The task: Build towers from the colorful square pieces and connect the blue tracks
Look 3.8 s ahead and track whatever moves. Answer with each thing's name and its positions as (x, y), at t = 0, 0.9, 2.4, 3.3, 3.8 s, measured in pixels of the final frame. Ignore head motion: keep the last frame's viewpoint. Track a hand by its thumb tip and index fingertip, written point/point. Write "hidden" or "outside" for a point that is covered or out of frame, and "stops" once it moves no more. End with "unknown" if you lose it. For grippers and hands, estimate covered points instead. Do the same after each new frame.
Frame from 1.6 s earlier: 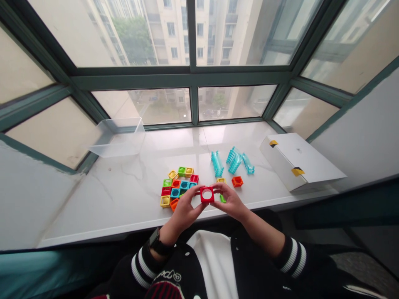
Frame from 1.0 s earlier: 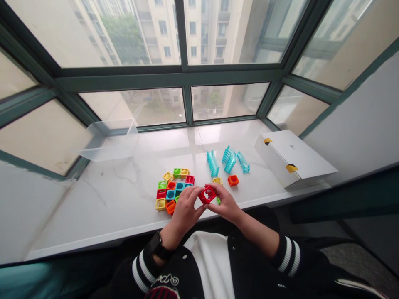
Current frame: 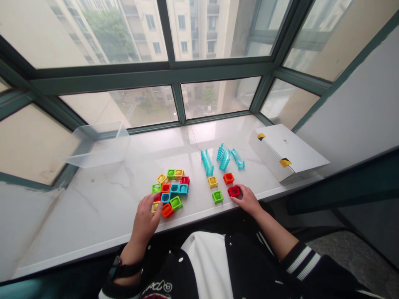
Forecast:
green square block: (176, 203) (176, 203) (179, 204) (191, 193) (192, 195)
left hand: (162, 202)/(162, 194) (163, 202)/(163, 194) (172, 211)/(175, 204) (191, 204)/(185, 187) (192, 201)/(187, 188)
right hand: (233, 197)/(235, 187) (232, 197)/(234, 186) (184, 209)/(176, 201) (198, 196)/(196, 185) (199, 194)/(196, 187)

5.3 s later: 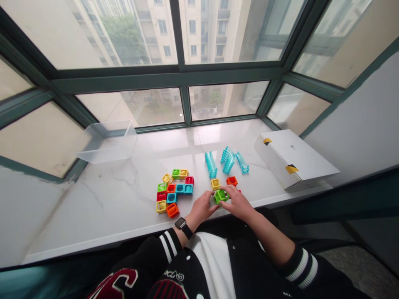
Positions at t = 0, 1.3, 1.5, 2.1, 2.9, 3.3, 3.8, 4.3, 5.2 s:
orange square block: (173, 210) (173, 210) (173, 210) (173, 210) (173, 210) (179, 206) (196, 202) (197, 201) (251, 176)
left hand: (219, 206)/(216, 195) (218, 205)/(216, 197) (218, 206)/(216, 197) (172, 203)/(171, 193) (170, 216)/(172, 208) (176, 213)/(176, 203) (191, 210)/(189, 195) (194, 210)/(191, 199) (185, 204)/(181, 190)
right hand: (222, 201)/(218, 189) (221, 203)/(218, 192) (221, 203)/(218, 192) (221, 203)/(218, 190) (201, 205)/(196, 199) (203, 205)/(197, 198) (197, 211)/(195, 194) (197, 216)/(195, 188) (248, 180)/(254, 170)

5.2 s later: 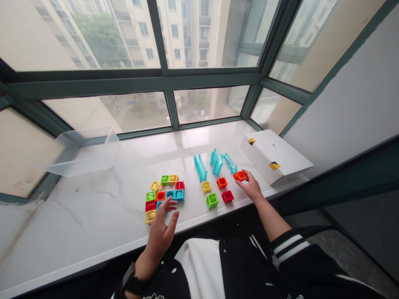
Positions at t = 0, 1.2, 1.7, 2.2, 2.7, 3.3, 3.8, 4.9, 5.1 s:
orange square block: (240, 176) (236, 180) (237, 179) (230, 177) (223, 180) (222, 180) (223, 180) (220, 183) (220, 183)
blue square block: (160, 205) (160, 205) (160, 205) (160, 205) (160, 205) (160, 205) (160, 205) (167, 212) (172, 210)
left hand: (176, 212)/(171, 197) (174, 212)/(171, 199) (169, 212)/(171, 200) (169, 211)/(173, 201) (169, 211)/(174, 204) (169, 211)/(174, 204) (146, 210)/(146, 203) (162, 216)/(167, 214) (167, 214)/(170, 213)
right hand: (237, 180)/(242, 170) (238, 166)/(235, 171) (234, 181)/(236, 174) (229, 179)/(231, 171) (221, 184)/(222, 174) (220, 186)/(222, 174) (221, 186)/(223, 173) (204, 194)/(199, 184) (199, 199)/(194, 189)

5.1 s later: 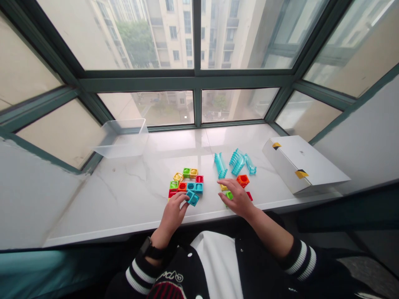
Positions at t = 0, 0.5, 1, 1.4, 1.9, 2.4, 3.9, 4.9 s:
blue square block: (193, 199) (206, 199) (211, 192) (214, 191) (234, 178) (268, 176) (257, 181) (257, 181)
left hand: (188, 202)/(190, 201) (202, 203)/(204, 201) (208, 205)/(205, 188) (210, 202)/(208, 187) (208, 200)/(208, 187) (193, 198)/(195, 190) (192, 198)/(194, 192) (188, 198)/(190, 193)
right hand: (221, 193)/(217, 182) (210, 203)/(207, 187) (213, 198)/(212, 181) (213, 201)/(213, 180) (232, 187)/(235, 170) (264, 180)/(272, 171) (253, 193)/(252, 189) (238, 197)/(235, 191)

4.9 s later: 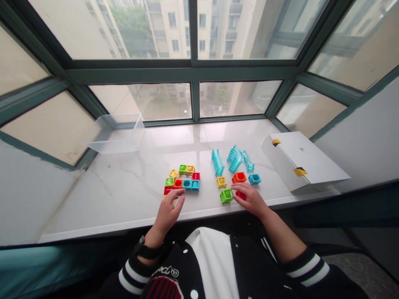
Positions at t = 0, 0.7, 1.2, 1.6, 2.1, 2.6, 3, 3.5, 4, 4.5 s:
yellow square block: (167, 200) (167, 200) (168, 200) (166, 203) (182, 190) (205, 194) (216, 180) (230, 171) (227, 174) (226, 176)
left hand: (183, 197)/(185, 191) (175, 195)/(176, 188) (172, 201)/(170, 193) (168, 204)/(170, 194) (183, 191)/(184, 182) (199, 183)/(207, 187) (199, 180)/(208, 182) (216, 187)/(218, 183) (219, 186)/(214, 177) (223, 187)/(220, 177)
right hand: (234, 195)/(231, 189) (232, 196)/(229, 191) (232, 191)/(228, 187) (232, 192)/(228, 189) (223, 191)/(219, 183) (211, 200)/(207, 185) (220, 186)/(221, 173) (235, 176)/(231, 166) (232, 177)/(228, 169) (233, 178)/(225, 172)

